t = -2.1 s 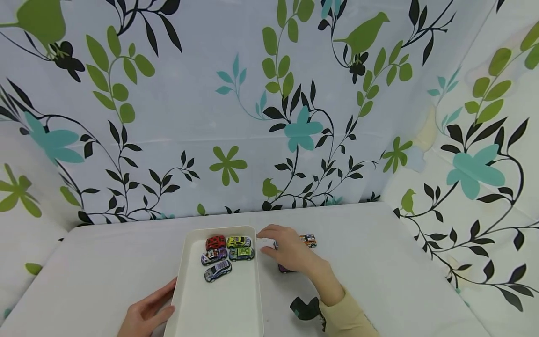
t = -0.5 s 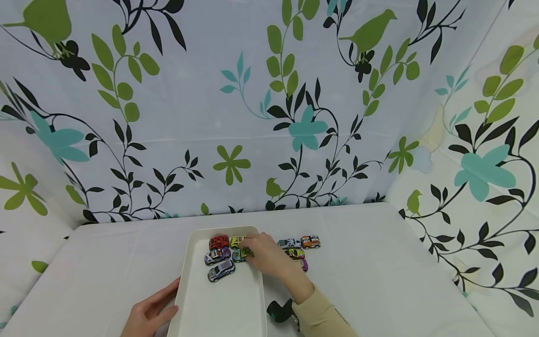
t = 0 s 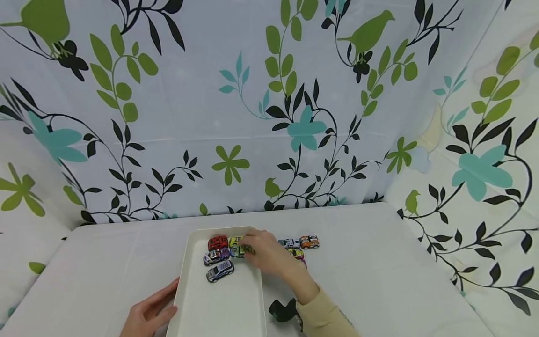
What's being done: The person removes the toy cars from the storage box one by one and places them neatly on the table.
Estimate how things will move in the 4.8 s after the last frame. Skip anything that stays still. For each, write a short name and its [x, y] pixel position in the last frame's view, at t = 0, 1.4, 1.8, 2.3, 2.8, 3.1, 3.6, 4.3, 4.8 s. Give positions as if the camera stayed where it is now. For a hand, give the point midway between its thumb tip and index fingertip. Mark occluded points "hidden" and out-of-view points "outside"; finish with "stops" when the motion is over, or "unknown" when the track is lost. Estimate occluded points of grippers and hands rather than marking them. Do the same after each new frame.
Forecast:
green and blue toy car: [242, 252] [265, 255] [277, 255] [286, 254] [295, 252] [300, 252] [309, 250] [315, 250] [314, 252]
right hand: [237, 250] [261, 254] [272, 254] [281, 254] [291, 252] [296, 251] [305, 247] [310, 248] [310, 250]

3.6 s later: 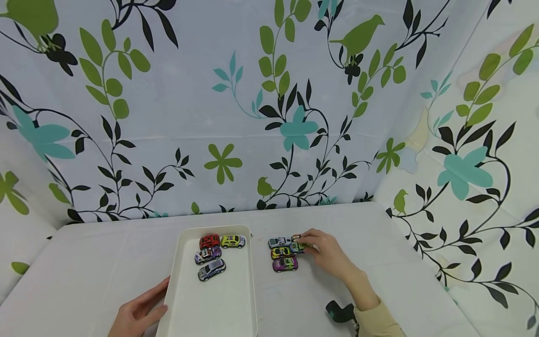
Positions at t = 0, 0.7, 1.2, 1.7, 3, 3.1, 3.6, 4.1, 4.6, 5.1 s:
right hand: [296, 246] [302, 246] [302, 248] [302, 249] [288, 242] [284, 241] [251, 237] [226, 235] [223, 237] [225, 241]

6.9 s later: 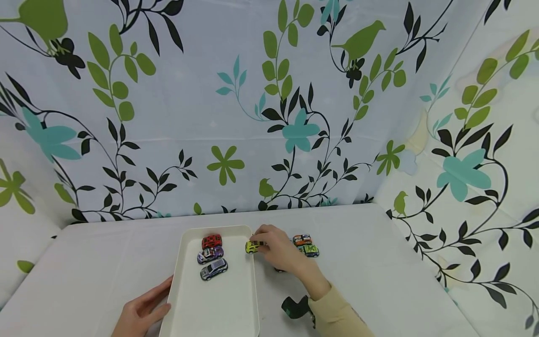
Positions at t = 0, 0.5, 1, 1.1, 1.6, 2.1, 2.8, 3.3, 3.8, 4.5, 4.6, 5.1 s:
lime yellow toy car: [257, 246] [271, 247] [285, 248] [288, 248] [302, 253] [310, 257] [311, 262] stops
right hand: [250, 244] [264, 245] [277, 246] [280, 247] [294, 251] [301, 256] [303, 261] [304, 261] [304, 260] [285, 252] [275, 250] [236, 252]

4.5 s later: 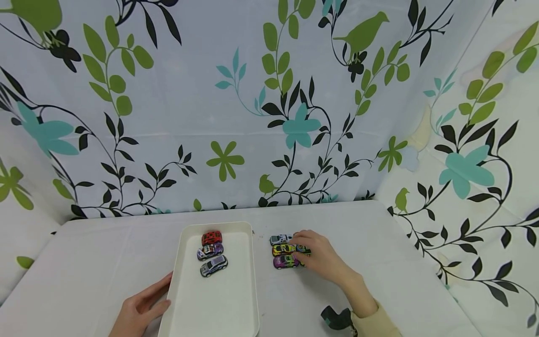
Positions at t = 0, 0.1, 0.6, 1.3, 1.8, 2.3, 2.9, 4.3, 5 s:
silver toy car: [214, 266] [214, 266] [214, 266] [213, 267] [214, 267] [218, 267] [229, 265] [260, 252] [281, 244]
right hand: [285, 249] [275, 247] [236, 249] [207, 259] [211, 264] [216, 266] [227, 264] [256, 252] [276, 243]

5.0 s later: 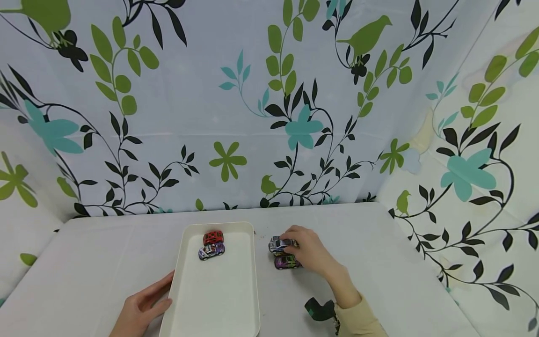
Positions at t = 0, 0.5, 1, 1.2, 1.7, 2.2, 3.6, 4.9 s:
silver toy car: [282, 244] [297, 240] [310, 235] [317, 234] [326, 234] stops
right hand: [278, 244] [292, 240] [307, 234] [311, 233] [320, 231] [321, 234] [322, 234] [307, 227]

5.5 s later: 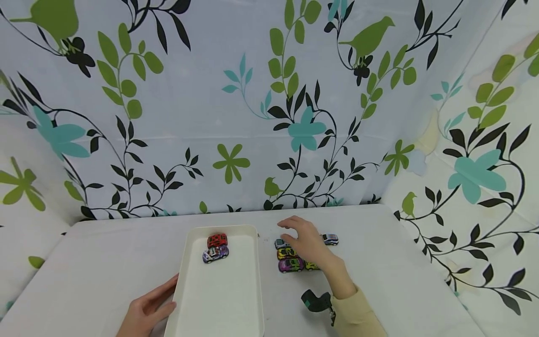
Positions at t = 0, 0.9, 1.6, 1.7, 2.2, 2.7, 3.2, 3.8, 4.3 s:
purple and white toy car: [216, 254] [216, 254] [216, 254] [217, 255] [222, 256] [230, 252] [239, 246] [254, 245] [261, 246]
right hand: [274, 231] [216, 242] [215, 253] [216, 254] [220, 255] [227, 252] [235, 246] [250, 242] [258, 244]

